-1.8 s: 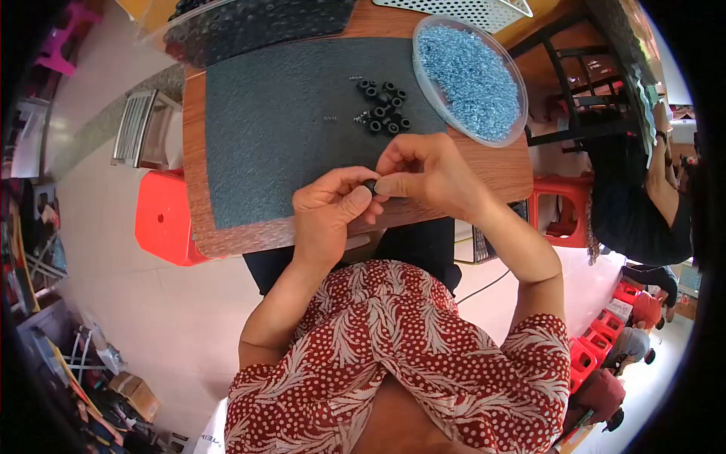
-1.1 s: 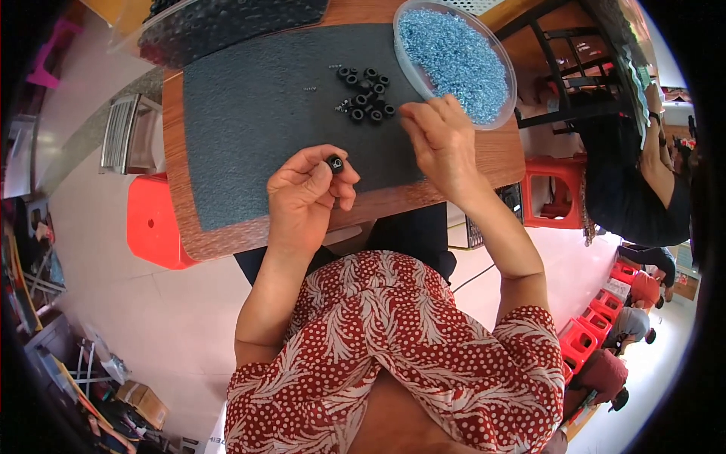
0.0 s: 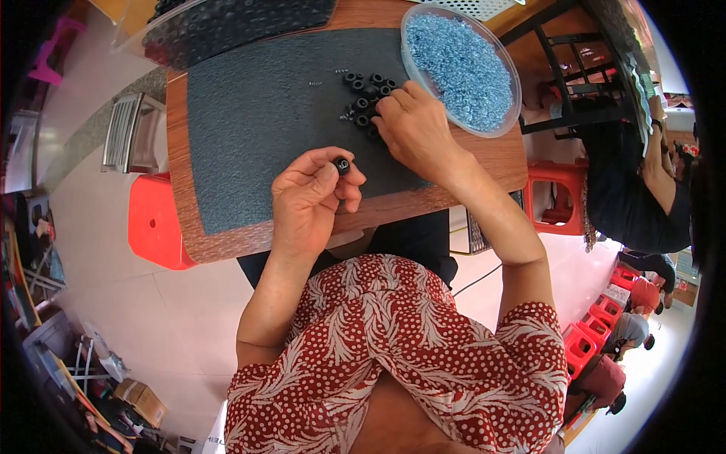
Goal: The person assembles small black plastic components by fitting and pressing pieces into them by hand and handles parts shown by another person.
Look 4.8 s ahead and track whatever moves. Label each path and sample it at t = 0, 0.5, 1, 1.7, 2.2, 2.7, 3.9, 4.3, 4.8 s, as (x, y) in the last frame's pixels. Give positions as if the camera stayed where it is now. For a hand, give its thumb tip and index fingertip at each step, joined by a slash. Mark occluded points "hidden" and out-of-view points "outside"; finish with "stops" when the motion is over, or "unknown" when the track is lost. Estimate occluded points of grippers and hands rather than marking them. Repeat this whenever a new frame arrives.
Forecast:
black plastic barrel: (341, 166) (346, 154) (341, 160) (338, 157) (357, 167) (362, 171) stops
small black plastic plunger: hidden (365, 163) (358, 164) (369, 165) (377, 165) (378, 168) (377, 176) (375, 174) hidden
left hand: (327, 163)/(346, 154) (339, 155)/(345, 141) (336, 162)/(340, 146) (332, 163)/(336, 147) (345, 171)/(357, 152) (357, 177)/(361, 156) (364, 178)/(372, 166) (364, 177)/(369, 164) (363, 172)/(367, 162)
right hand: (383, 120)/(385, 112) (378, 174)/(382, 160) (367, 173)/(373, 158) (361, 177)/(359, 158) (388, 169)/(385, 153) (389, 169)/(386, 155) (390, 172)/(386, 165) (388, 178)/(390, 168) (382, 178)/(382, 169)

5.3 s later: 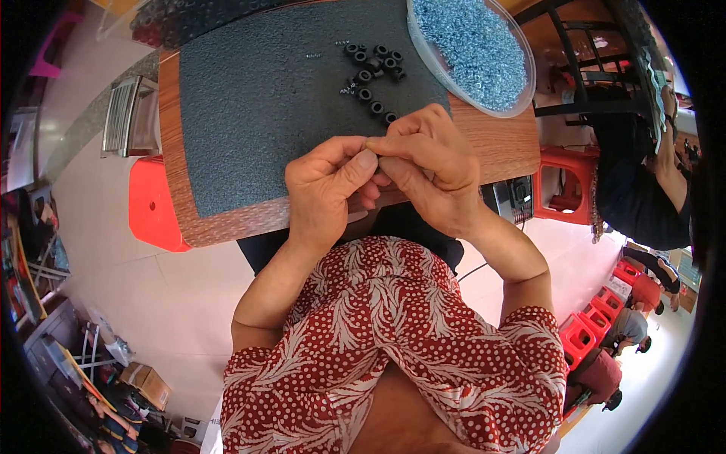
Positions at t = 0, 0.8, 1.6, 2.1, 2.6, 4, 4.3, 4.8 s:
left hand: (371, 151)/(379, 143) (356, 140)/(368, 144) (356, 138)/(374, 161) (304, 78)/(305, 70) (336, 99)/(340, 77) (293, 100)/(306, 77) (299, 94)/(305, 79) (389, 134)/(401, 122)
right hand: (388, 164)/(377, 146) (367, 166)/(378, 149) (377, 166)/(382, 149) outside (415, 77)/(415, 67) (351, 97)/(351, 88) (355, 74)/(363, 69) (445, 86)/(451, 76)

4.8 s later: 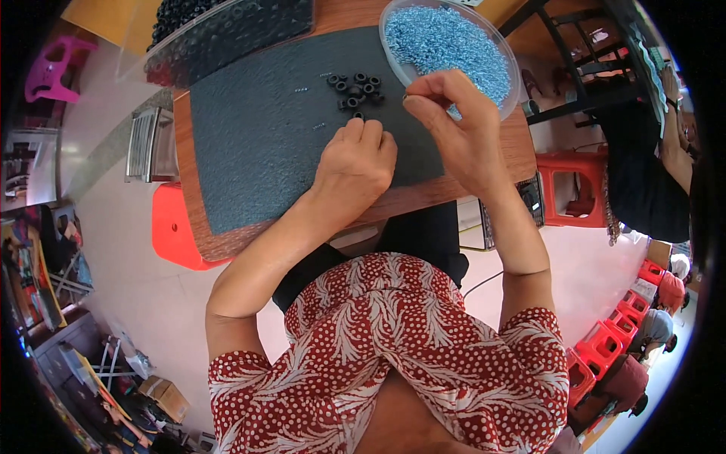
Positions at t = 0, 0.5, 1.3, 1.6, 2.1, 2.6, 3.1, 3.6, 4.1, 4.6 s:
black plastic barrel: hidden hidden (353, 180) (348, 184) (307, 182) (307, 180) (308, 176) (309, 176) (315, 175) (338, 175)
small black plastic plunger: hidden hidden hidden hidden hidden hidden hidden hidden (324, 138) (348, 172)
small metal spring: (405, 95) (416, 120) (359, 175) (340, 176) (311, 177) (312, 176) (313, 172) (314, 172) (321, 171) hidden
left hand: (376, 154)/(385, 142) (381, 170)/(385, 167) (350, 181)/(348, 165) (348, 186)/(347, 165) (303, 182)/(311, 161) (304, 179)/(313, 162) (303, 176)/(314, 159) (303, 175)/(315, 160) (309, 173)/(319, 159) (337, 176)/(342, 160)
right hand: (413, 104)/(418, 93) (424, 124)/(425, 119) (367, 186)/(374, 180) (355, 184)/(372, 182) (338, 124)/(336, 114) (373, 115)/(369, 105) (339, 114)/(342, 109) (353, 111)/(343, 101) (329, 142)/(330, 127) (355, 173)/(351, 159)

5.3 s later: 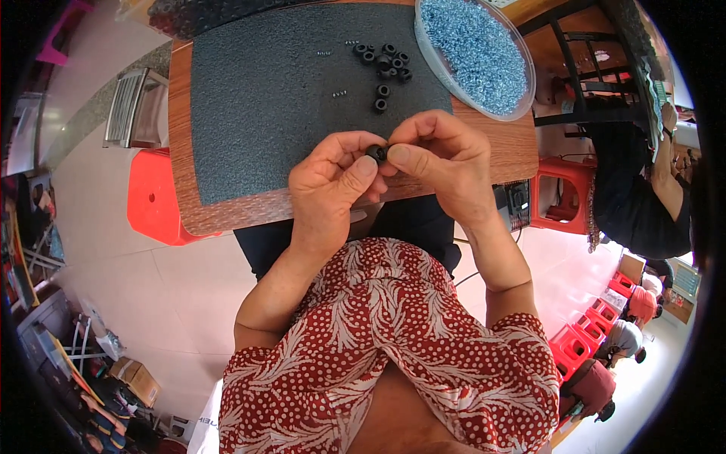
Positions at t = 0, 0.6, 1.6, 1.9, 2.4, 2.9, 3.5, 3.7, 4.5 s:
black plastic barrel: (375, 154) (377, 157) (382, 159) (380, 162) (373, 161) (373, 169) (379, 168) (380, 169) (386, 173)
small black plastic plunger: (388, 149) (401, 148) (392, 154) (388, 157) (381, 158) (384, 166) (389, 165) hidden hidden
left hand: (371, 157)/(378, 141) (371, 156)/(383, 143) (377, 157)/(387, 144) (376, 161)/(386, 149) (370, 162)/(378, 148) (370, 174)/(371, 153) (376, 170)/(378, 151) (376, 171)/(383, 156) (381, 168)/(389, 162)
right hand: (396, 154)/(397, 142) (410, 146)/(412, 136) (403, 150)/(404, 145) (396, 160)/(402, 148) (391, 166)/(396, 158) (394, 178)/(397, 161) (398, 176)/(402, 161) stops

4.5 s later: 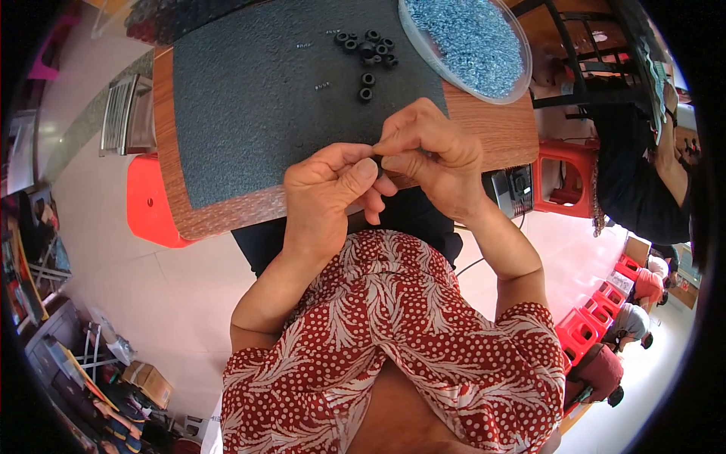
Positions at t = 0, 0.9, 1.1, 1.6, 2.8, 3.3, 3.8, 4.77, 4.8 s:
black plastic barrel: (375, 165) (372, 154) (371, 156) (368, 162) (365, 134) hidden hidden (352, 139) (353, 139)
left hand: (370, 159)/(379, 153) (361, 151)/(371, 149) (360, 149)/(370, 150) (351, 155)/(374, 161) (357, 130)/(376, 131) (349, 141)/(368, 141) (359, 149)/(378, 161) (351, 138)/(359, 131) (352, 140)/(359, 133)
right hand: (387, 163)/(389, 151) (371, 184)/(370, 135) (369, 176)/(374, 142) (370, 175)/(380, 151) (371, 154)/(377, 127) (363, 161)/(387, 148) (383, 167)/(398, 157) (368, 156)/(386, 145) (370, 158)/(387, 146)

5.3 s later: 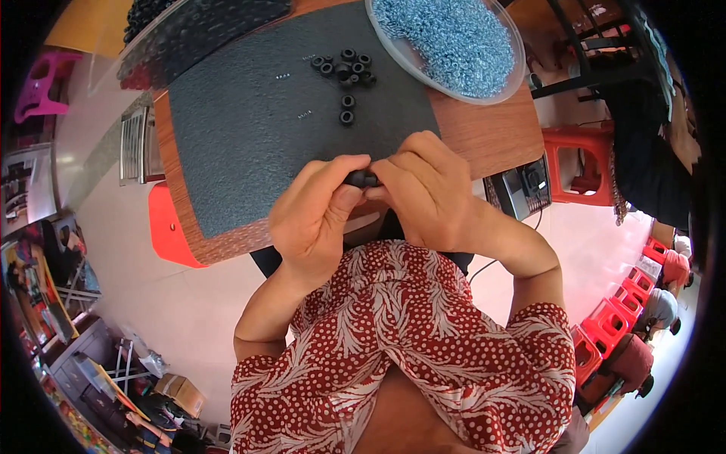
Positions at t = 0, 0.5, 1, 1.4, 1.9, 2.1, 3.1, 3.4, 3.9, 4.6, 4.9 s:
black plastic barrel: (357, 179) (366, 181) (367, 148) (347, 141) (342, 146) (347, 156) (354, 157) (355, 157) (357, 159) (357, 163) (357, 166)
small black plastic plunger: (372, 179) (370, 165) (367, 152) (365, 141) (371, 147) (367, 153) (366, 153) (364, 154) (368, 155) (364, 160) hidden
left hand: (359, 183)/(360, 158) (370, 185)/(365, 165) (370, 149)/(370, 136) (331, 140)/(358, 130) (325, 145)/(356, 135) (328, 153)/(358, 140) (344, 156)/(359, 140) (347, 161)/(358, 140) (350, 161)/(356, 142) (353, 166)/(357, 148) (352, 169)/(358, 150)
right hand: (379, 191)/(384, 172) (385, 203)/(397, 199) (366, 174)/(383, 177) (361, 156)/(392, 155) (380, 157)/(382, 142) (378, 161)/(371, 139) (377, 154)/(374, 141) (375, 152)/(372, 142) (377, 150)/(372, 138) (377, 160)/(374, 151) (374, 164)/(375, 153)

